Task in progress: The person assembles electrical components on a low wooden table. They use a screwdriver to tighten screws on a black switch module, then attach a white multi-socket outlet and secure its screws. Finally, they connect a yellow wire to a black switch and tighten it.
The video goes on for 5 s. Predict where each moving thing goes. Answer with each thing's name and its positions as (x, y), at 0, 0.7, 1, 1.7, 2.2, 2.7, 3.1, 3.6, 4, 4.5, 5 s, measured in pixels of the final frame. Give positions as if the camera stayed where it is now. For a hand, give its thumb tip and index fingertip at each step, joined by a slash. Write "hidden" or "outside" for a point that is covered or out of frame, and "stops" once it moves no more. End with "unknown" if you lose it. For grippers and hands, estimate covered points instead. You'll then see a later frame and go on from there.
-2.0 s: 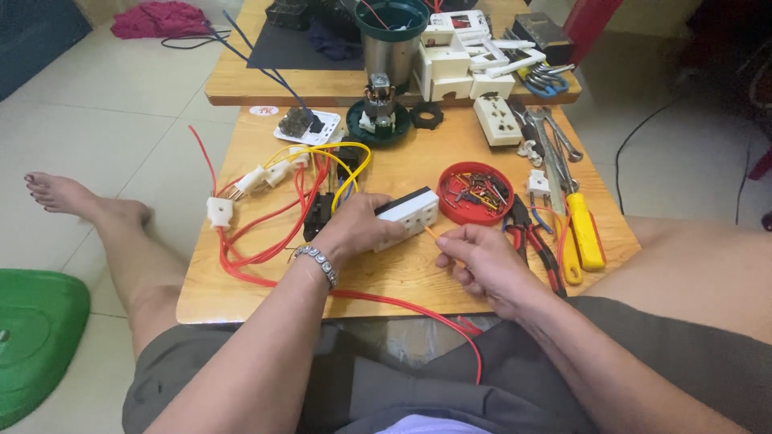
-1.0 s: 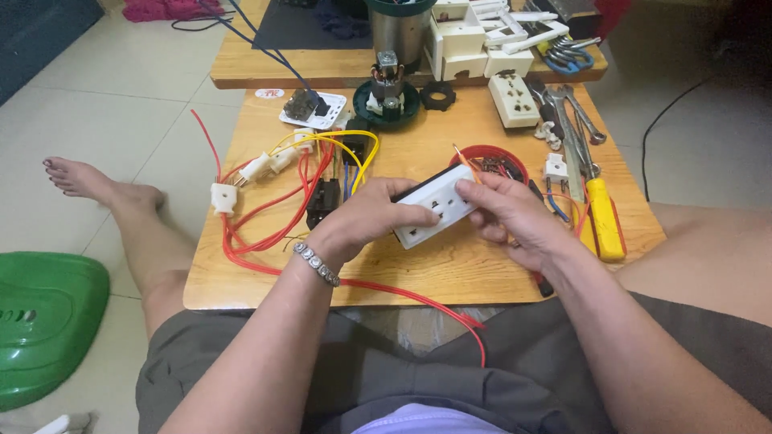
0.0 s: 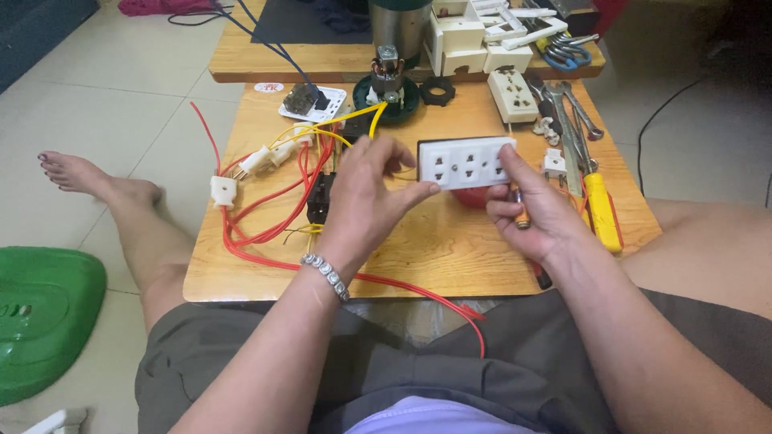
white multi-socket outlet with black back and yellow cord: (466, 163) (455, 169) (451, 172) (443, 174) (401, 164) (410, 172) (413, 174) stops
thin orange screwdriver: (516, 187) (508, 188) (505, 189) (498, 187) (455, 201) (446, 213) stops
left hand: (437, 190)/(411, 165) (447, 192)/(432, 171) (449, 198)/(436, 181) (440, 198)/(429, 179) (406, 183)/(392, 177) (422, 195)/(405, 185) (416, 195)/(400, 186) (416, 194)/(399, 182) (417, 197)/(400, 186) (413, 204)/(399, 184) (419, 205)/(401, 186)
right hand: (502, 144)/(503, 160) (493, 145)/(499, 165) (488, 149)/(493, 168) (475, 152)/(477, 170) (444, 222)/(442, 188) (440, 225)/(436, 200) (442, 225)/(437, 200) (440, 226)/(434, 202) (441, 223)/(435, 203) (448, 211)/(438, 209) (448, 215)/(441, 224)

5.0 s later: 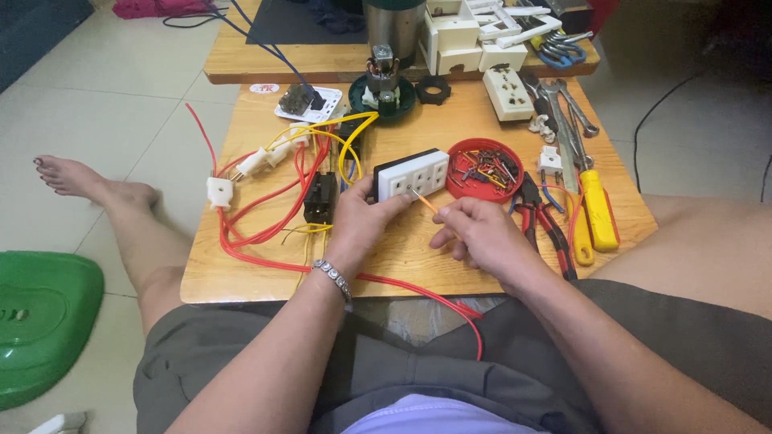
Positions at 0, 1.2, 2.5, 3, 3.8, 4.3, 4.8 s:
thin orange screwdriver: (444, 217) (452, 225) (455, 225) (455, 225) (450, 217) (458, 226) (448, 215)
right hand: (444, 214)/(437, 223) (443, 212)/(445, 218) (446, 203)/(444, 207) (443, 212)/(434, 210) (442, 218)/(440, 214) (440, 204)/(440, 208) (444, 222)/(440, 206)

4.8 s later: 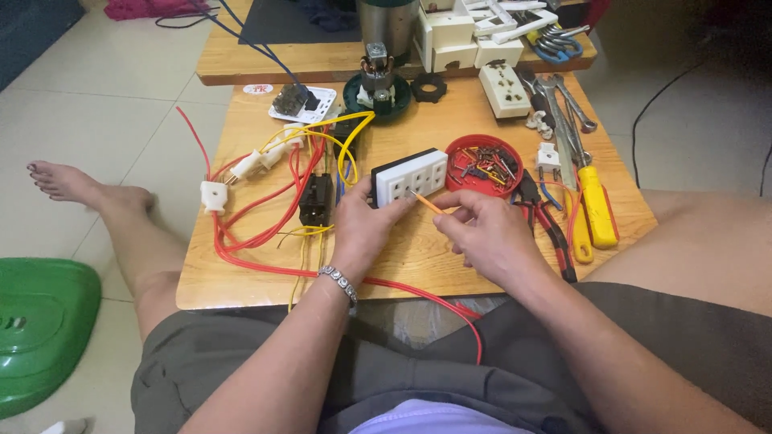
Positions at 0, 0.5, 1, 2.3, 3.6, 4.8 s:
thin orange screwdriver: (445, 217) (444, 216) (445, 216) (446, 218) (453, 226) (458, 228)
right hand: (441, 224)/(437, 208) (442, 221)/(438, 207) (444, 223)/(438, 208) (442, 224)/(436, 201) (444, 207)/(436, 211) (453, 214)/(441, 209)

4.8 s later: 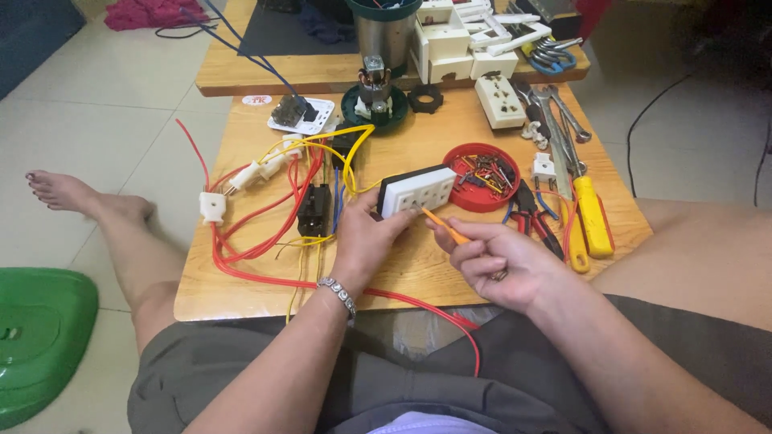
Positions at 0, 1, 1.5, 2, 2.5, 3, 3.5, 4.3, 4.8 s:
thin orange screwdriver: (458, 239) (446, 222) (447, 224) (445, 225) (445, 225) (448, 232) (454, 238) (450, 230) (454, 238)

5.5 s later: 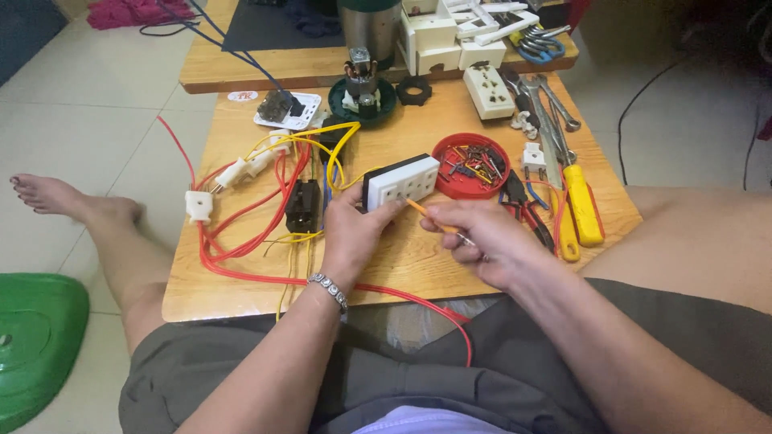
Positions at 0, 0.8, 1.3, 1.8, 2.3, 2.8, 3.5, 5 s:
white multi-socket outlet with black back and yellow cord: (401, 183) (399, 180) (400, 182) (398, 185) (398, 184) (375, 167) (374, 169) (365, 146)
thin orange screwdriver: (444, 228) (437, 219) (446, 227) (444, 233) (443, 228) (438, 228) (459, 211) (451, 214)
left hand: (403, 208)/(385, 192) (401, 206)/(384, 190) (405, 210)/(389, 191) (405, 210)/(389, 193) (403, 209)/(385, 190) (387, 183)/(371, 183) (356, 157)/(363, 175) (384, 156)/(319, 160)
right hand: (432, 209)/(427, 208) (424, 222)/(429, 209) (442, 220)/(429, 212) (431, 212)/(425, 220) (435, 213)/(429, 209) (420, 205)/(417, 196) (431, 186)/(434, 187) (429, 200)/(427, 199)

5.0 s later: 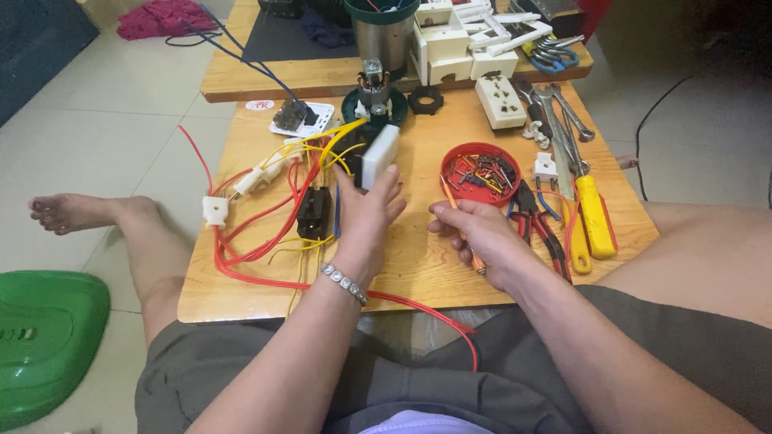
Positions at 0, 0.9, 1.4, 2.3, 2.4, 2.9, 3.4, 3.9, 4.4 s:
white multi-socket outlet with black back and yellow cord: (376, 157) (394, 178) (394, 178) (394, 178) (394, 178) (394, 178) (394, 178) (399, 169) (378, 166)
thin orange screwdriver: (461, 223) (459, 226) (457, 224) (436, 241) (450, 232) (485, 195) (498, 197) (490, 202) (482, 205)
yellow wire with white plug and bare ends: (321, 149) (329, 154) (342, 160) (358, 195) (366, 205) (383, 229) (413, 237) (373, 256) (369, 261)
left hand: (395, 166)/(331, 168) (364, 208)/(359, 180) (362, 197)/(361, 162) (319, 142)/(316, 136) (331, 151)/(330, 141) (364, 188)/(352, 169) (392, 175)/(382, 139) (421, 204)/(426, 162) (404, 221)/(397, 179)
right hand: (439, 209)/(436, 208) (434, 218)/(433, 217) (432, 224)/(431, 219) (419, 202)/(401, 214) (429, 189)/(406, 189) (459, 177)/(451, 177) (468, 183)/(472, 185) (459, 193)/(461, 194) (449, 199)/(455, 197)

